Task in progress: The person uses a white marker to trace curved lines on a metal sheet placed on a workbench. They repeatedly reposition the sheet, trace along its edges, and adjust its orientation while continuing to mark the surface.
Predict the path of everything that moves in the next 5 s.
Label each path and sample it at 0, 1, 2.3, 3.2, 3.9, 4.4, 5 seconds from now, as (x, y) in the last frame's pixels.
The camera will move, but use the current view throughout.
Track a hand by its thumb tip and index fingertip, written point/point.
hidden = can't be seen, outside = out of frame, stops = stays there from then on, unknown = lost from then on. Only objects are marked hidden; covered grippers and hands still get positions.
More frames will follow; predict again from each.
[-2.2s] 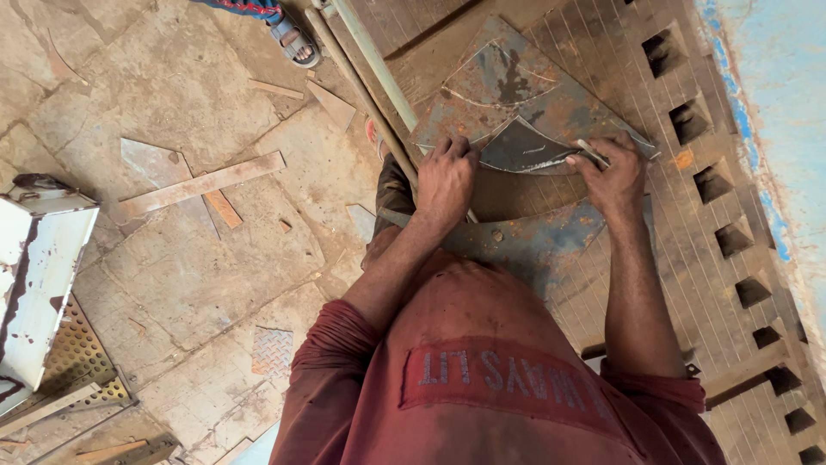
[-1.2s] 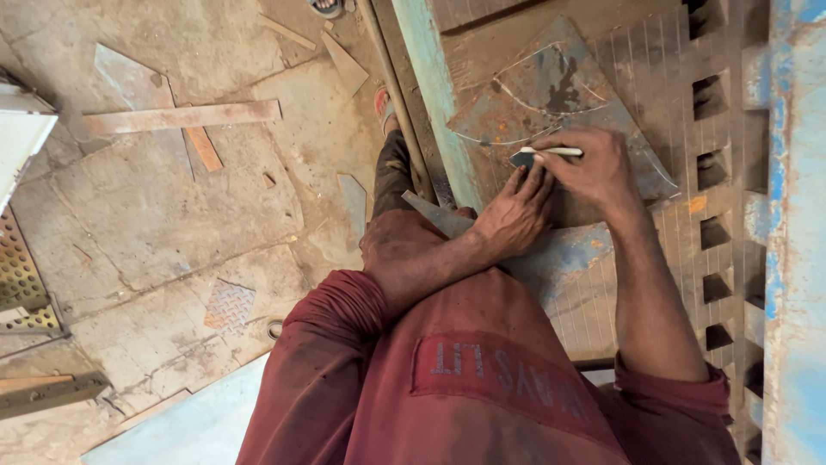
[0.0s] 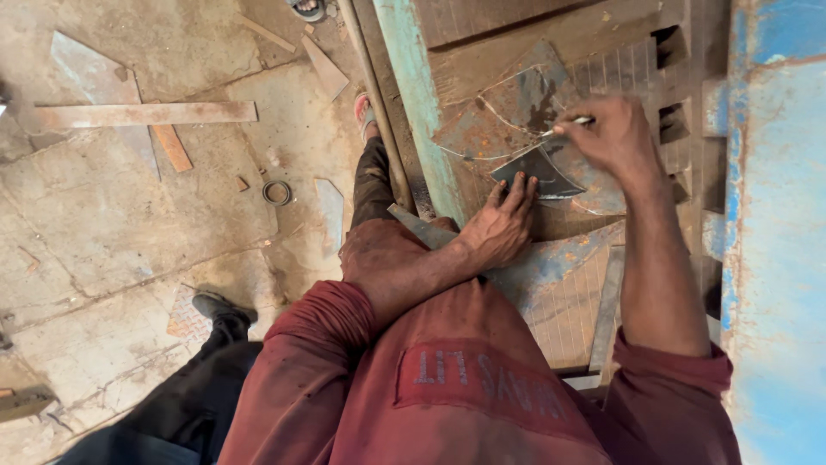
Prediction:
white marker stick: (572, 124) hidden hidden (534, 139) (603, 169) (596, 169) (591, 185)
small dark curved triangular template: (537, 174) (567, 161) (561, 135) (563, 133) (562, 134) (555, 156) (564, 156)
left hand: (525, 233)/(530, 195) (531, 219)/(548, 193) (560, 126)/(560, 129) (561, 125)/(562, 126) (556, 128)/(574, 130) (536, 144)/(544, 148) (542, 138)/(546, 140)
right hand: (557, 126)/(561, 119) (508, 148)/(510, 149) (521, 130)/(528, 126) (535, 136)/(541, 131) (602, 166)/(609, 160) (598, 169)/(605, 161) (536, 170)/(544, 162)

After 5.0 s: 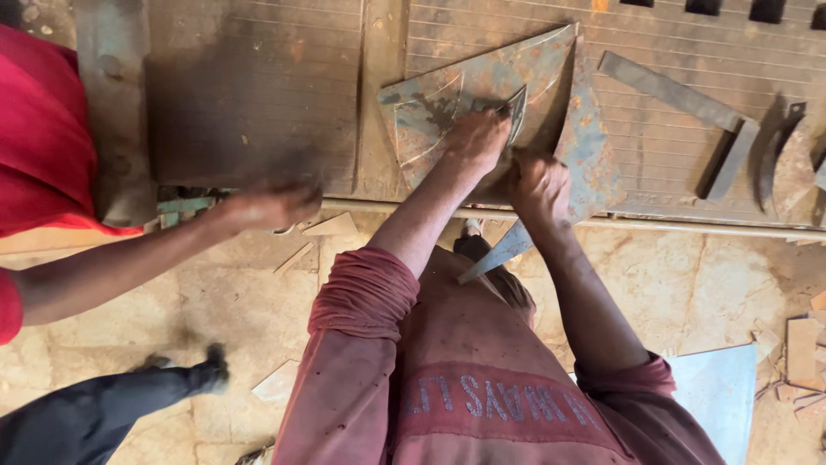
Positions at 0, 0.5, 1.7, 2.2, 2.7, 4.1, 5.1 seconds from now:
white marker stick: (555, 121) (570, 138) (538, 45) (531, 48) (531, 34) (547, 60) outside
small dark curved triangular template: (510, 116) (504, 137) (504, 97) (503, 96) (497, 97) (501, 99) (491, 29)
left hand: (484, 133)/(487, 127) (524, 162)/(507, 140) (546, 116)/(513, 104) (544, 115)/(513, 101) (541, 120)/(509, 102) (504, 136)/(475, 128) (460, 56)/(461, 51)
right hand: (516, 164)/(512, 153) (560, 139)/(558, 125) (539, 48)/(528, 46) (539, 36)/(534, 35) (546, 26)/(527, 20) (541, 76)/(528, 45) (529, 11)/outside

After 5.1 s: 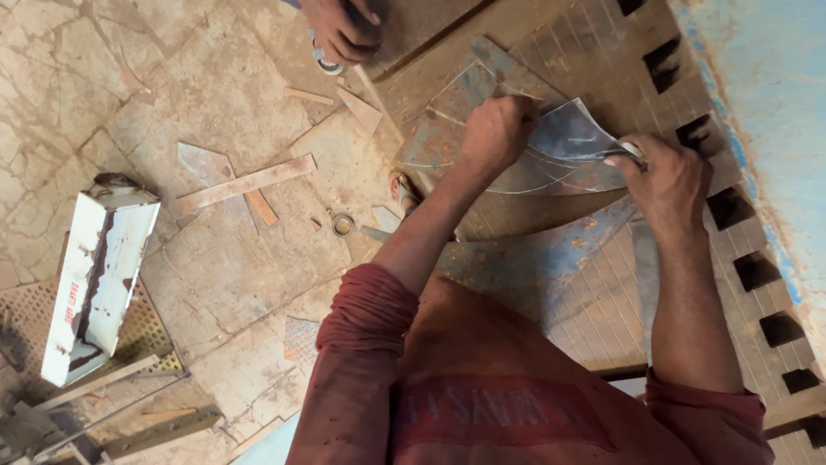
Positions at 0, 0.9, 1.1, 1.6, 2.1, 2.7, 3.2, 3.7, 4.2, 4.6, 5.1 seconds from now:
white marker stick: (631, 152) (630, 162) (629, 163) (629, 166) (630, 161) (628, 163) (628, 166) (631, 163) (635, 163) (601, 119) (590, 116)
left hand: (527, 122)/(533, 120) (505, 136)/(509, 132) (505, 135)/(505, 135) (505, 135)/(506, 135) (508, 130)/(509, 130) (504, 135)/(507, 134) (505, 138)/(507, 137) (508, 136)/(508, 135) (513, 140)/(516, 130) (560, 170)/(572, 131) (562, 174)/(573, 133)
right hand: (607, 160)/(627, 143) (604, 163)/(616, 142) (604, 163)/(616, 145) (602, 166)/(615, 147) (606, 161)/(621, 142) (604, 160)/(619, 144) (605, 164)/(616, 150) (607, 162)/(619, 147) (614, 164)/(627, 146) (603, 119)/(605, 109) (592, 116)/(596, 109)

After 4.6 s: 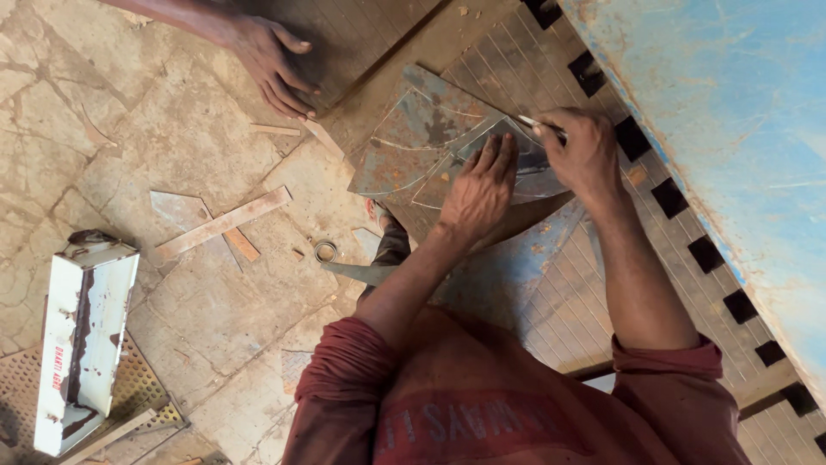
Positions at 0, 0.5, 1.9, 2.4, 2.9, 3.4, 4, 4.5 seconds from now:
white marker stick: (537, 125) (530, 120) (462, 118) (490, 102) (470, 116) (455, 124) (497, 101) hidden
small dark curved triangular template: (514, 152) (514, 147) (493, 132) (499, 129) (483, 137) (483, 133) (492, 126) (510, 113)
left hand: (508, 179)/(512, 139) (510, 181)/(514, 140) (522, 175)/(513, 134) (515, 176)/(505, 135) (514, 174)/(508, 136) (518, 174)/(512, 138) (523, 166)/(514, 131) (560, 160)/(566, 126)
right hand: (539, 126)/(539, 115) (531, 120)/(534, 112) (466, 113)/(463, 107) (493, 97)/(485, 99) (466, 118)/(463, 109) (456, 121)/(457, 115) (490, 104)/(494, 95) (482, 105)/(485, 97)

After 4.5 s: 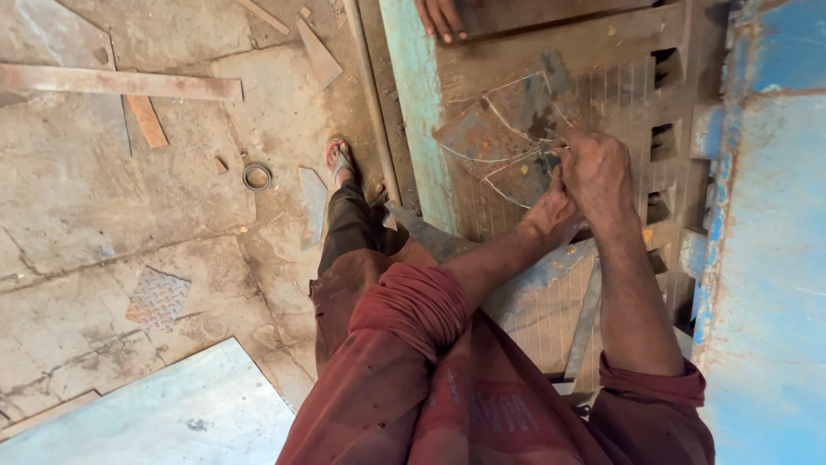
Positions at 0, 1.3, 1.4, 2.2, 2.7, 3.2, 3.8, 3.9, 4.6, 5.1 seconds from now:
white marker stick: hidden (574, 212) (574, 223) (574, 197) (588, 218) (575, 205) (617, 241) (625, 239) (645, 233) (654, 242)
small dark curved triangular template: (552, 163) (585, 157) (582, 170) (597, 208) (595, 209) (603, 207) (609, 210) (612, 209) (612, 200) (621, 208)
left hand: (578, 222)/(592, 196) (572, 145)/(576, 144) (568, 154)/(571, 159) (570, 175)/(582, 188) (575, 174)/(580, 185) (575, 173)/(587, 183) (589, 193)/(591, 191) (593, 192)/(592, 191) (595, 191)/(593, 190) (598, 201)/(603, 201)
right hand: (563, 149)/(568, 144) (586, 229)/(577, 225) (583, 243)/(581, 231) (573, 191)/(582, 188) (590, 214)/(595, 209) (574, 199)/(582, 197) (617, 238)/(620, 232) (622, 238)/(624, 231) (646, 236)/(652, 232) (650, 238)/(659, 235)

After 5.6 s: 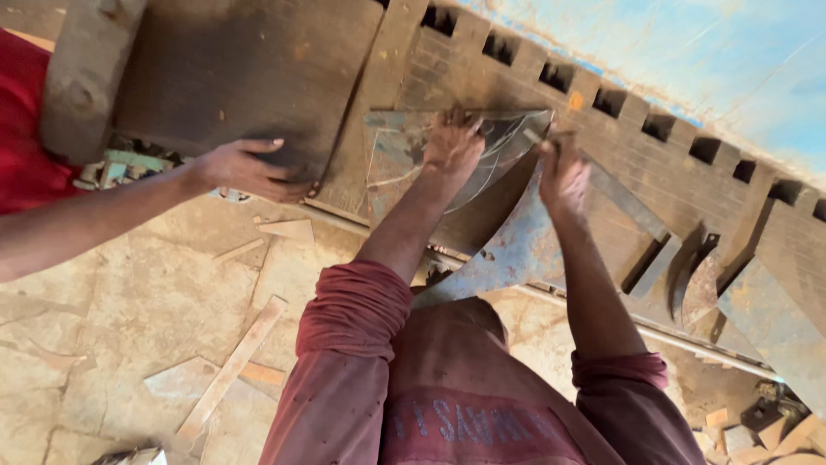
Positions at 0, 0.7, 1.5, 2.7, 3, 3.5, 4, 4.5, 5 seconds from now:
white marker stick: (537, 139) (578, 123) (511, 140) (563, 112) (573, 152) (558, 173) (510, 194) (519, 194) (499, 196)
small dark curved triangular template: (490, 130) (486, 121) (481, 115) (490, 118) (476, 124) (418, 219) (389, 428) (419, 406) (413, 394)
left hand: (472, 149)/(473, 138) (471, 150)/(469, 137) (477, 146)/(467, 118) (470, 133)/(466, 129) (462, 126)/(459, 110) (425, 227)/(400, 216) (383, 432)/(371, 442) (409, 404)/(401, 409) (405, 393)/(398, 399)
right hand: (557, 140)/(557, 134) (572, 139)/(575, 123) (527, 134)/(527, 124) (555, 120)/(550, 119) (566, 157)/(560, 154) (553, 165)/(548, 158) (512, 184)/(505, 166) (523, 187)/(503, 164) (503, 188)/(477, 162)

